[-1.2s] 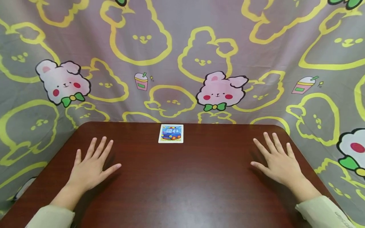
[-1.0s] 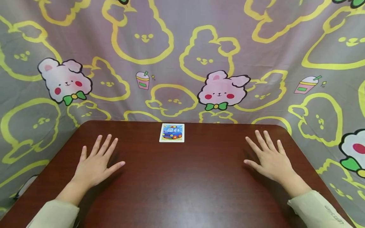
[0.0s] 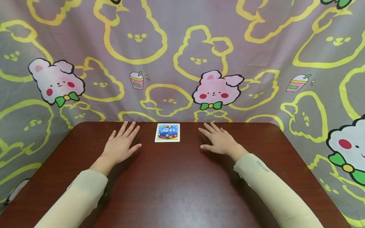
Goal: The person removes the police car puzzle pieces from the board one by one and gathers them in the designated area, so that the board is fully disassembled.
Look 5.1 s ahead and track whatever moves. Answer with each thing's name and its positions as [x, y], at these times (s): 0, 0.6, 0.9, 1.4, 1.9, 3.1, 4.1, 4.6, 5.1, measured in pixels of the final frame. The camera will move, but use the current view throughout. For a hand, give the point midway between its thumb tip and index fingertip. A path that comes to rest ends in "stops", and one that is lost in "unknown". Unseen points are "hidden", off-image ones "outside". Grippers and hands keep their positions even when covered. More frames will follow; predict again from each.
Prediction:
white square police car puzzle board: [168, 132] [168, 132] [168, 133] [168, 133] [169, 135] [176, 145] [180, 162] [181, 172] [183, 182]
left hand: [139, 136] [152, 132] [156, 132] [158, 133] [159, 135] [166, 148] [169, 163] [170, 172] [170, 181]
right hand: [199, 138] [180, 133] [175, 134] unknown

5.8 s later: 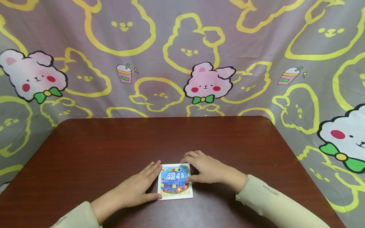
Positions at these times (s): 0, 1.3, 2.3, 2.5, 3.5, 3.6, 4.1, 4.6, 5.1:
right hand: [182, 173] [166, 173] [166, 172] [166, 172] [166, 173] [166, 173] [165, 173] [165, 172] [165, 167]

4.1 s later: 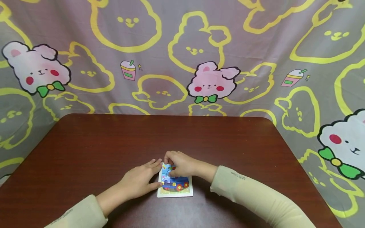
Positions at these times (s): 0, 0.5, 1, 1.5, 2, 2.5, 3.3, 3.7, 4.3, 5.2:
blue corner puzzle piece with yellow patch: [166, 168] [166, 168] [166, 166] [176, 163] [190, 157] [200, 159] [201, 160] hidden hidden hidden
right hand: [167, 171] [166, 170] [167, 165] [176, 160] [191, 155] [201, 157] [202, 156] [182, 164] [172, 173] [172, 174]

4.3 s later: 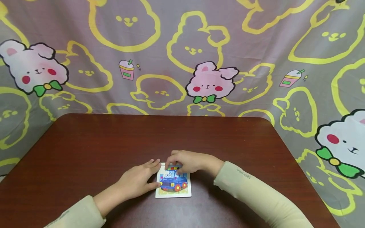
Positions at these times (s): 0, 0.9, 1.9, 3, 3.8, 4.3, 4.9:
puzzle piece with red and yellow siren: [173, 168] [173, 168] [173, 168] [173, 166] [186, 161] [198, 156] [211, 152]
right hand: [170, 174] [170, 174] [170, 173] [172, 166] [184, 160] [196, 154] [210, 151]

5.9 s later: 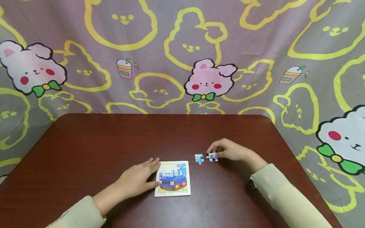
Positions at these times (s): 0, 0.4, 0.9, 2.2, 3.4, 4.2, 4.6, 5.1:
light blue sky corner puzzle piece: [182, 168] [182, 168] [182, 168] [182, 167] [181, 167] [183, 165] [192, 163] [206, 158]
right hand: [211, 156] [212, 155] [200, 157] [179, 173] [177, 168] [180, 164] [189, 162] [204, 157]

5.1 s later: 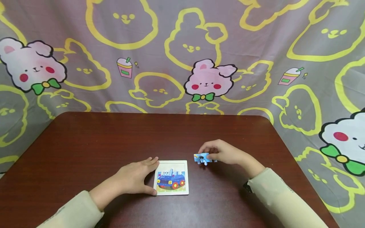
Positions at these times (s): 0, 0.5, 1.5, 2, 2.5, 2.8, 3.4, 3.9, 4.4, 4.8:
light blue sky corner puzzle piece: [205, 158] [217, 154] [226, 156] stops
right hand: [203, 156] [214, 153] [226, 155] [225, 155] [226, 154] [219, 153] [189, 160] [169, 169] [167, 175] [166, 176]

